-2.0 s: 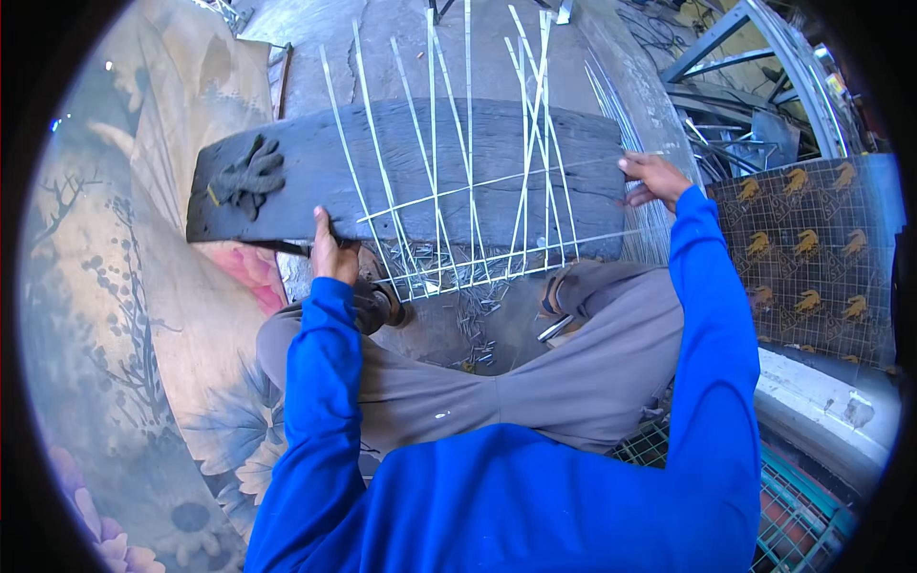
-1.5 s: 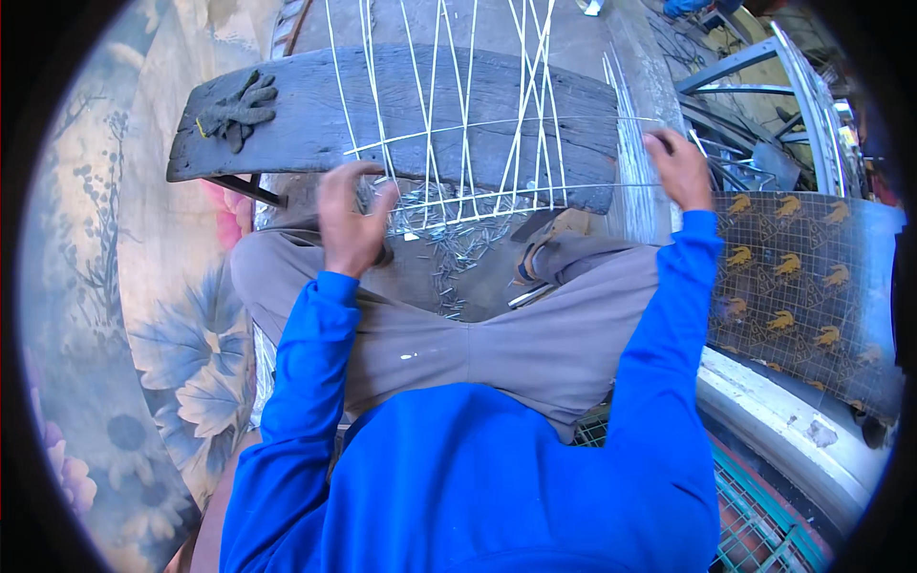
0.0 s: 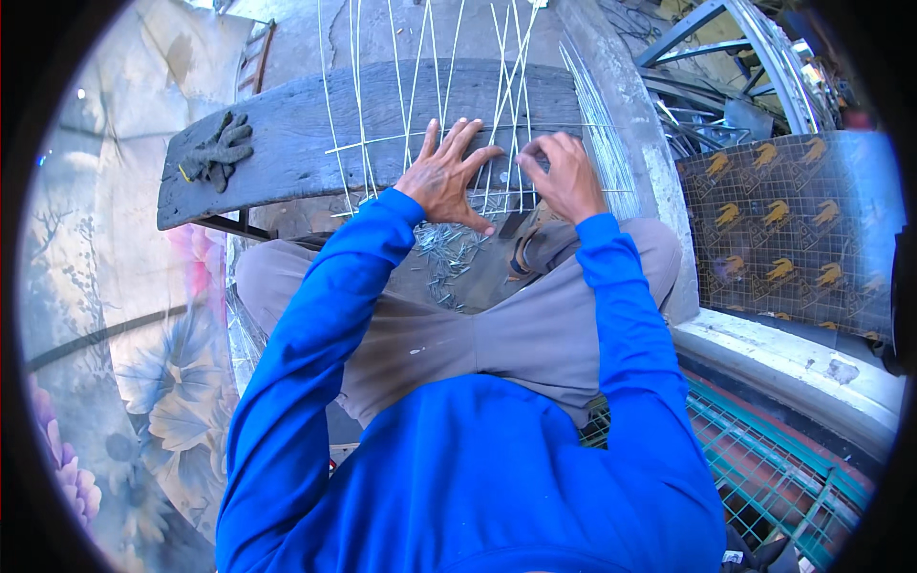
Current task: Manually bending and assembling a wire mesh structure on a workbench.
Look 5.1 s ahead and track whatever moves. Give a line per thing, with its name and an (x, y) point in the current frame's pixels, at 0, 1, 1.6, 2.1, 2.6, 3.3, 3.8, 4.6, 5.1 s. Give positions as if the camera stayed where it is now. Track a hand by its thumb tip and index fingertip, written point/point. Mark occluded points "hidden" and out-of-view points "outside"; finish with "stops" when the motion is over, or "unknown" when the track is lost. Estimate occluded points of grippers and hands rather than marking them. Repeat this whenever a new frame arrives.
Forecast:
wire mesh grid: (441, 129) (435, 132) (425, 133) (436, 129) (436, 131) (436, 128) (430, 124) (416, 124) (422, 127)
left hand: (487, 235)/(498, 148) (492, 233)/(498, 143) (485, 184)/(473, 135) (505, 177)/(477, 120) (493, 158)/(488, 126) (489, 156)/(487, 137) (484, 154)/(480, 133) (465, 109)/(461, 98) (471, 93)/(451, 80)
right hand: (521, 158)/(531, 154) (481, 114)/(487, 113) (469, 125)/(451, 107) (529, 126)/(523, 112) (504, 109)/(508, 109) (527, 108)/(524, 106) (504, 110)/(510, 111) stops

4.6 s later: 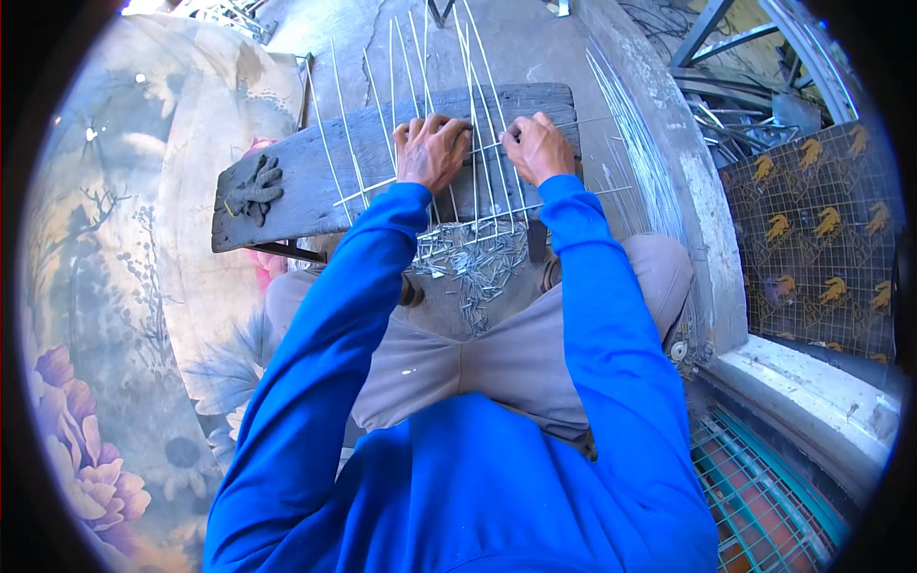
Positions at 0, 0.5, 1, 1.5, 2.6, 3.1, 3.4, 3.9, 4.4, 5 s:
left hand: (468, 139)/(464, 128) (477, 121)/(459, 109) (461, 123)/(456, 104) (494, 139)/(493, 125) (487, 146)/(499, 128) (487, 143)/(493, 128) (481, 157)/(478, 129) (430, 283)/(415, 202) (437, 263)/(415, 179) (418, 198)/(403, 177)
right hand: (503, 135)/(515, 137) (505, 135)/(517, 137) (507, 136)/(518, 136) (505, 131)/(515, 134) (506, 132)/(517, 137) (504, 132)/(515, 135) (514, 133)/(524, 136) (512, 129)/(521, 119) (472, 138)/(481, 130) (436, 167)/(448, 164)

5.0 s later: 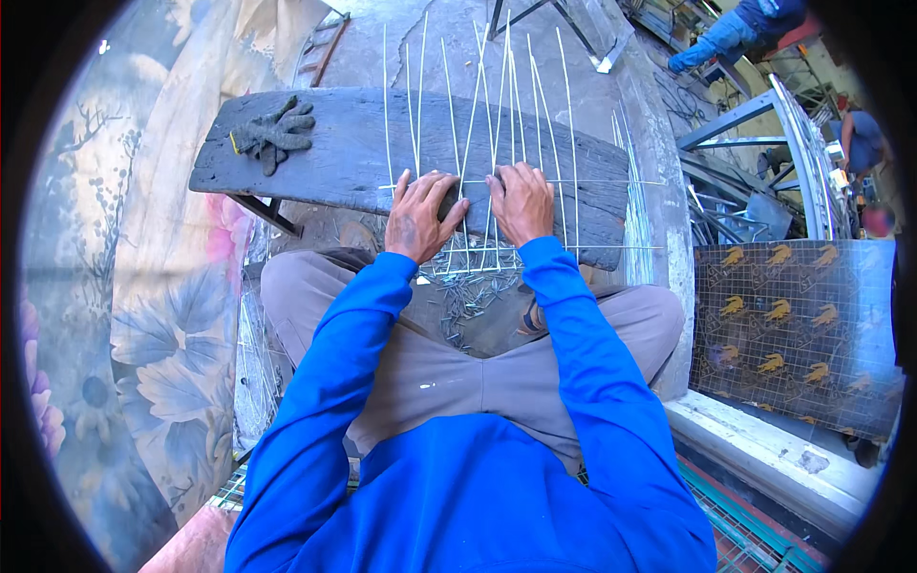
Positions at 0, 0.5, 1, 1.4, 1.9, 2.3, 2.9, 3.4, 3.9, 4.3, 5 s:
left hand: (464, 205)/(455, 179) (461, 200)/(468, 178) (467, 176)/(455, 165) (445, 169)/(446, 154) (416, 147)/(407, 133) (423, 157)/(383, 142) (399, 155)/(395, 146) (405, 182)/(391, 151) (415, 284)/(416, 245) (403, 260)/(404, 222) (407, 260)/(402, 226)
right hand: (489, 180)/(499, 182) (477, 194)/(476, 171) (476, 194)/(476, 174) (476, 194)/(476, 175) (479, 193)/(478, 174) (477, 192)/(477, 173) (478, 191)/(478, 172) (478, 189)/(481, 170) (490, 191)/(488, 175) (534, 267)/(540, 235) (530, 260)/(534, 235)

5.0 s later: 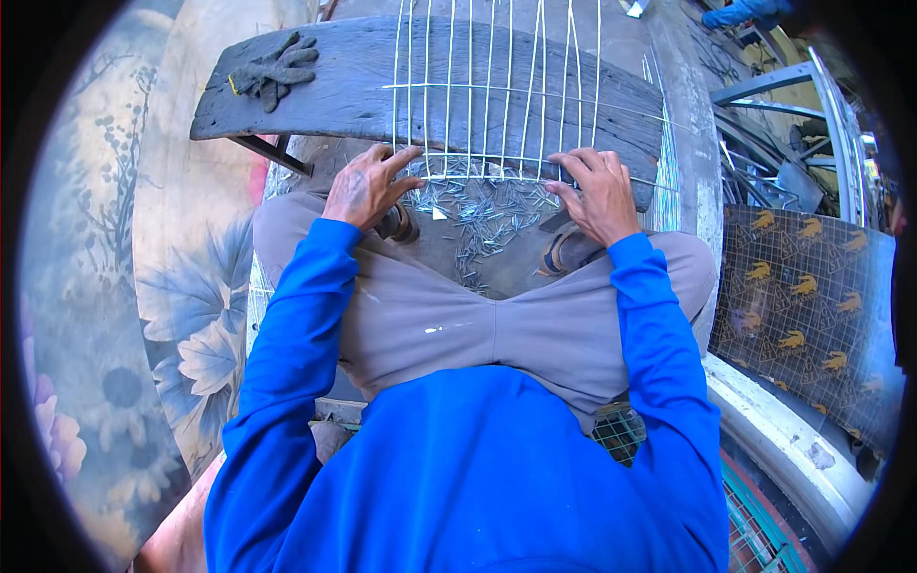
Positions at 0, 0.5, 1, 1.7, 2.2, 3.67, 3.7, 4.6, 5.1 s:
yellow and black pliers: hidden hidden hidden hidden hidden (561, 295) (560, 285) (564, 154) (588, 158)
left hand: (420, 183)/(416, 149) (432, 182)/(421, 135) (495, 184)/(478, 148) (492, 180)/(471, 154) (497, 185)/(475, 142) (544, 295)/(564, 250) (538, 298)/(552, 253) (508, 203)/(503, 133) (531, 188)/(525, 147)
right hand: (550, 188)/(555, 162) (546, 191)/(556, 158) (485, 170)/(520, 157) (499, 146)/(522, 151) (697, 326)/(697, 331) (588, 306)/(583, 266) (582, 306)/(579, 259) (576, 140)/(610, 92) (608, 157)/(642, 93)

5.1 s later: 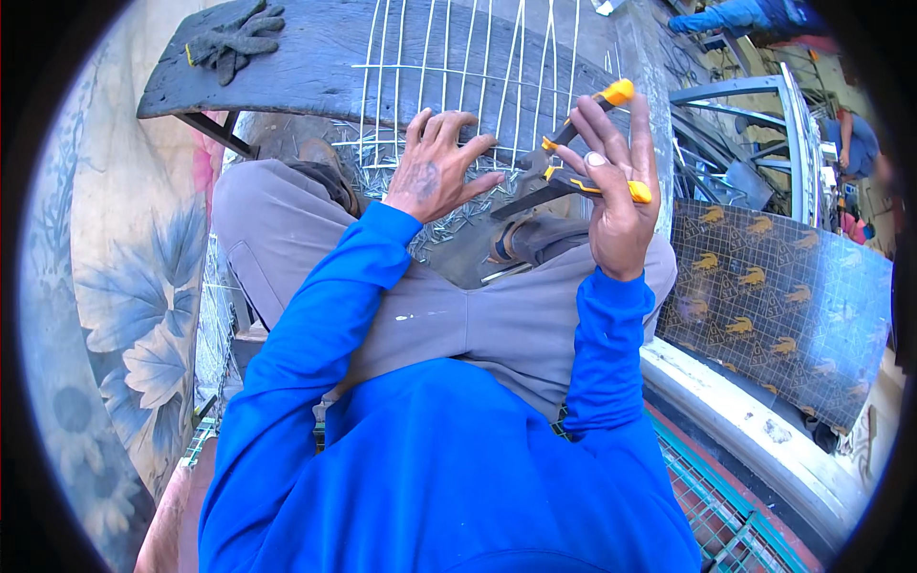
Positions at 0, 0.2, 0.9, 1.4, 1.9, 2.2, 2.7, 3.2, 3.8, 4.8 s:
wire mesh grid: (464, 73) (466, 74) (464, 70) (466, 72) (465, 73) (467, 74) (466, 76) (464, 71) (477, 76) (499, 78)
yellow and black pliers: (573, 158) (577, 158) (562, 151) (562, 144) (561, 137) (565, 128) (568, 130) (573, 82) (294, 32) (289, 39)
left hand: (498, 181)/(495, 137) (501, 184)/(497, 141) (514, 177)/(506, 144) (511, 175)/(507, 144) (510, 176)/(505, 145) (513, 177)/(505, 145) (513, 176)/(502, 145) (515, 178)/(504, 145) (502, 193)/(503, 161) (514, 175)/(517, 148)
right hand: (597, 159)/(634, 98) (594, 161)/(626, 90) (562, 180)/(587, 95) unknown

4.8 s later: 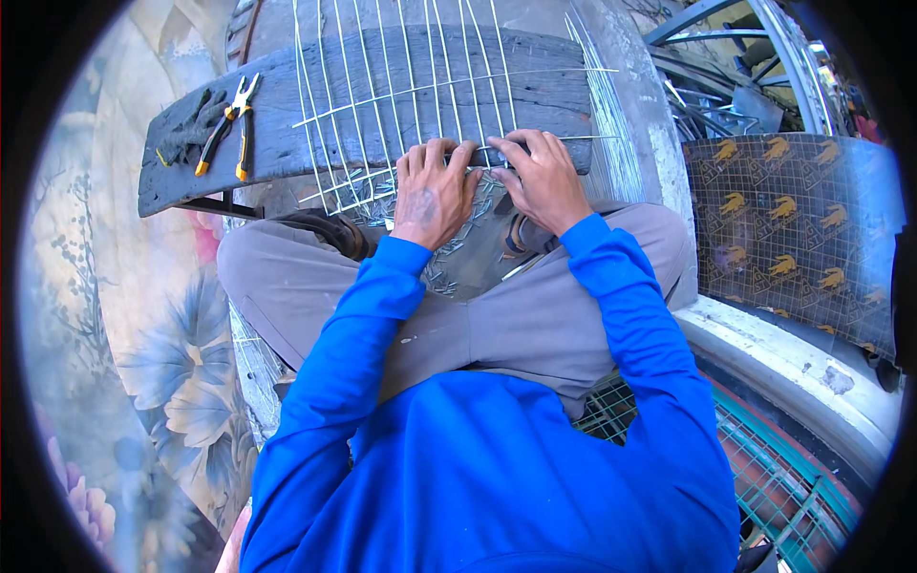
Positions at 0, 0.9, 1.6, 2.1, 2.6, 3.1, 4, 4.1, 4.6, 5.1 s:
wire mesh grid: (413, 90) (415, 91) (417, 91) (409, 91) (399, 94) (403, 93) (390, 93) stops
left hand: (478, 175)/(471, 147) (478, 176)/(476, 150) (483, 175)/(479, 154) (433, 187)/(417, 145) (426, 187)/(408, 159) (432, 186)/(410, 161) (366, 203)/(341, 163) (350, 214)/(328, 180) (356, 207)/(333, 182) (355, 208)/(332, 186)
right hand: (496, 175)/(492, 144) (501, 176)/(497, 147) (502, 176)/(503, 151) (502, 174)/(504, 146) (441, 189)/(438, 154) (453, 182)/(449, 156) (437, 188)/(434, 150) (421, 189)/(422, 145) (373, 206)/(366, 169) (369, 206)/(369, 173)

